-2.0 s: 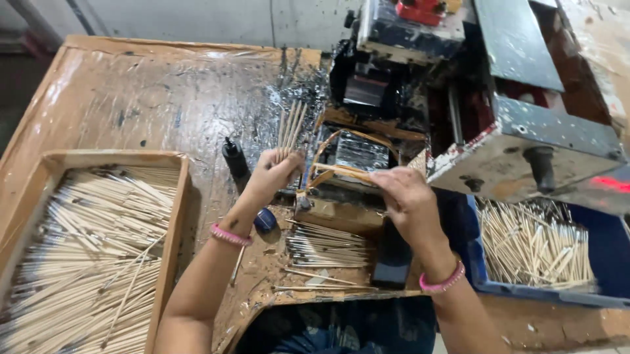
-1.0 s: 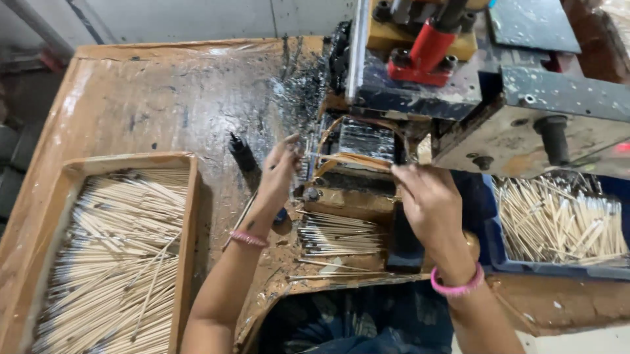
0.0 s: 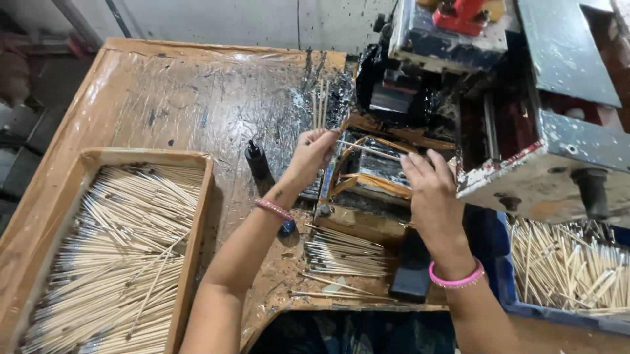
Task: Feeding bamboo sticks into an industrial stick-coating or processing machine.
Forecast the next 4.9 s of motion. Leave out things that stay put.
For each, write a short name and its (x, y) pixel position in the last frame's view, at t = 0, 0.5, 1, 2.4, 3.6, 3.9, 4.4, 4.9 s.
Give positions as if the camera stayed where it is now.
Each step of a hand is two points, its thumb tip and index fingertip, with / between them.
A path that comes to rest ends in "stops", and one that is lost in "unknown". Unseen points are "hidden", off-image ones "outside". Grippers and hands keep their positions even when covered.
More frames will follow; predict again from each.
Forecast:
small bunch of bamboo sticks: (320, 113) (322, 112) (280, 229) (319, 111) (307, 126) (322, 114) (316, 118) (356, 211)
single bamboo stick: (372, 151) (352, 141) (491, 229) hidden hidden hidden hidden hidden
single bamboo stick: hidden hidden hidden hidden (359, 161) (369, 148) (367, 149) hidden
left hand: (334, 132)/(332, 147) (340, 132)/(334, 146) (282, 240)/(286, 232) (336, 134)/(333, 145) (315, 148)/(320, 159) (331, 134)/(330, 145) (326, 134)/(328, 147) (344, 219)/(350, 219)
right hand: (414, 177)/(402, 155) (419, 178)/(417, 158) (502, 256)/(509, 252) (421, 184)/(415, 157) (411, 188)/(393, 168) (414, 178)/(408, 153) (418, 165)/(413, 150) (501, 275)/(520, 263)

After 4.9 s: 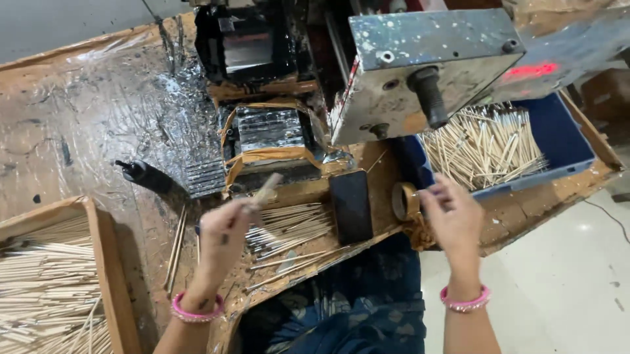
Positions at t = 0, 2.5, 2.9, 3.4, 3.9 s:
large bundle of bamboo sticks: hidden outside outside (193, 241) (187, 262)
left hand: (251, 209)/(259, 204) outside outside (211, 259)/(194, 245) (213, 264)/(200, 251)
right hand: (424, 192)/(436, 173) (355, 155)/(346, 141) (233, 246)/(217, 230) (160, 276)/(154, 257) (156, 287)/(142, 253)

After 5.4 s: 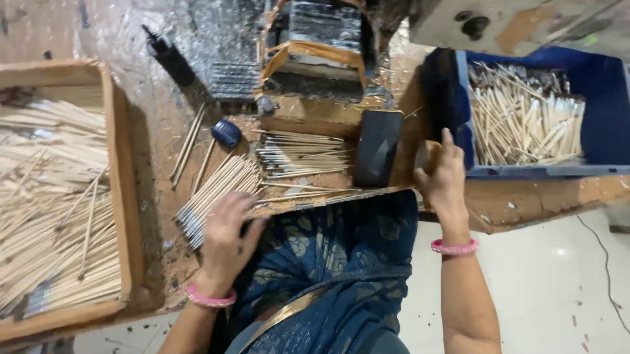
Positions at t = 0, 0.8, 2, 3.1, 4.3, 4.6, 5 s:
large bundle of bamboo sticks: (219, 195) (219, 195) (219, 195) (219, 195) (178, 196) (163, 209) (163, 215)
roll of brown tape: (427, 159) (345, 170) (392, 68) hidden hidden (398, 170) (398, 170)
left hand: (266, 222)/(254, 203) (248, 161)/(271, 155) (226, 21)/(229, 25) outside (183, 212)/(165, 206) (163, 228)/(150, 220) (171, 240)/(156, 230)
right hand: (420, 168)/(446, 132) (362, 162)/(356, 147) (395, 52)/(402, 40) (391, 57)/(394, 46) (376, 186)/(389, 168) (258, 216)/(257, 199) (192, 203)/(185, 173)

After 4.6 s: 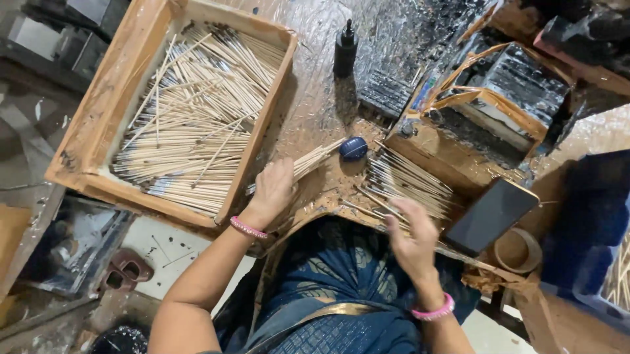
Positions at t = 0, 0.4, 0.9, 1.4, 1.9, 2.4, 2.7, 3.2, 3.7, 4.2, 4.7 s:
large bundle of bamboo sticks: (300, 166) (315, 173) (328, 183) (280, 161) (286, 144) (294, 138) (298, 136) (303, 129) (399, 80) outside outside
three loose bamboo sticks: hidden hidden (393, 163) (464, 217) outside (579, 340) (590, 330) stops
single bamboo stick: hidden hidden hidden hidden hidden hidden hidden hidden (463, 157) (512, 59) (477, 42)
left hand: (291, 180)/(288, 170) (311, 196)/(305, 182) (318, 205)/(322, 182) (299, 168)/(294, 153) (312, 165)/(309, 161) (315, 162)/(306, 160) (321, 164)/(320, 161) (315, 169)/(331, 172) (397, 126)/(411, 107) (455, 27)/(457, 28) (450, 30)/(452, 29)
right hand: (388, 216)/(394, 202) (351, 178)/(354, 152) (415, 158)/(413, 151) (523, 239)/(524, 236) outside outside outside outside (500, 171)/(501, 163) (546, 111)/(559, 76) (562, 108)/(577, 71)

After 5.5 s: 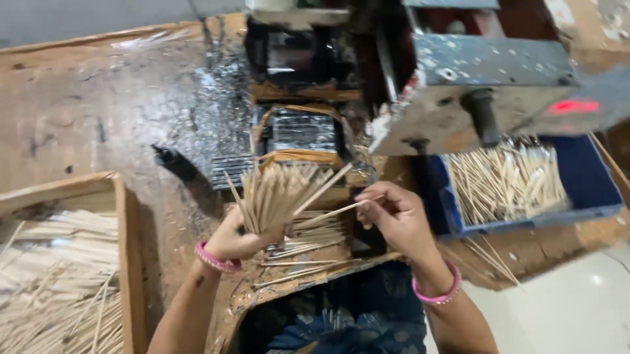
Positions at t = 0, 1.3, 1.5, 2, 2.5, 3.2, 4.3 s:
large bundle of bamboo sticks: (276, 197) (182, 152) (179, 188) (177, 120) (204, 74) (183, 140) (199, 71)
single bamboo stick: (335, 212) (351, 158) (472, 185) hidden hidden hidden hidden
single bamboo stick: hidden hidden hidden (279, 157) (288, 116) (367, 155) hidden
left hand: (280, 229)/(278, 212) (222, 178)/(229, 172) (232, 206)/(236, 204) (224, 155)/(226, 146) (246, 110)/(248, 111) (223, 160)/(225, 158) (238, 104)/(243, 103)
right hand: (364, 209)/(360, 199) (399, 172)/(396, 160) (465, 200)/(474, 188) (327, 173)/(315, 162) (335, 138)/(327, 112) (408, 170)/(407, 159) (336, 130)/(322, 108)

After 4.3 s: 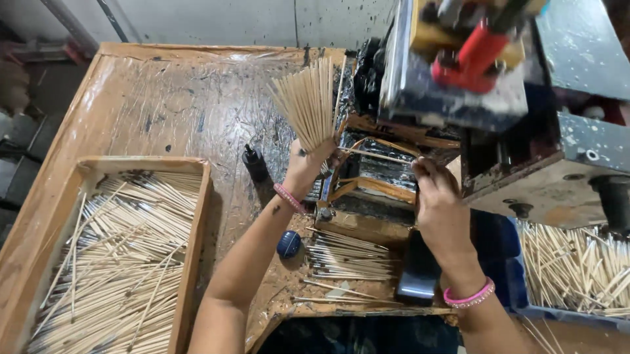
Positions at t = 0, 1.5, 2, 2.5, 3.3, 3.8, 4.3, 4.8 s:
large bundle of bamboo sticks: (309, 106) (290, 125) (307, 103) (291, 132) (297, 159) (309, 105) (304, 116) (317, 204)
single bamboo stick: hidden (368, 181) (378, 152) (387, 172) hidden hidden hidden hidden
single bamboo stick: hidden hidden hidden hidden (375, 212) (380, 154) (375, 146) hidden
left hand: (333, 141)/(337, 140) (316, 167)/(317, 157) (333, 138)/(334, 135) (323, 162)/(323, 151) (319, 196)/(321, 183) (337, 139)/(340, 139) (329, 151)/(329, 144) (328, 236)/(327, 230)
right hand: (423, 187)/(415, 163) (413, 204)/(404, 188) (423, 185)/(416, 158) (433, 194)/(429, 179) (421, 227)/(421, 217) (420, 185)/(419, 160) (428, 172)/(424, 160) (493, 263)/(499, 245)

